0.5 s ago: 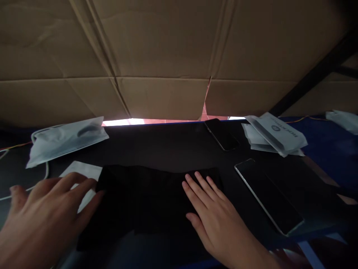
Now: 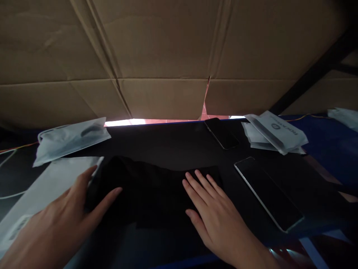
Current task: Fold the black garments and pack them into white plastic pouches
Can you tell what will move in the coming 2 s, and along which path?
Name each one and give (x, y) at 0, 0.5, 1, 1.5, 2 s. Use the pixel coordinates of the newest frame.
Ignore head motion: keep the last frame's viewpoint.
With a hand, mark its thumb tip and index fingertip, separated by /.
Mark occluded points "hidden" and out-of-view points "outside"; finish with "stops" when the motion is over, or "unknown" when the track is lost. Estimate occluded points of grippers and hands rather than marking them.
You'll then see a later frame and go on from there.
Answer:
black garment: (157, 198) (172, 203) (182, 199) (181, 197) (188, 207)
right hand: (190, 208)/(182, 183) (194, 210)/(183, 188) (206, 205)/(197, 184) (205, 208)/(196, 185) (219, 202)/(216, 175)

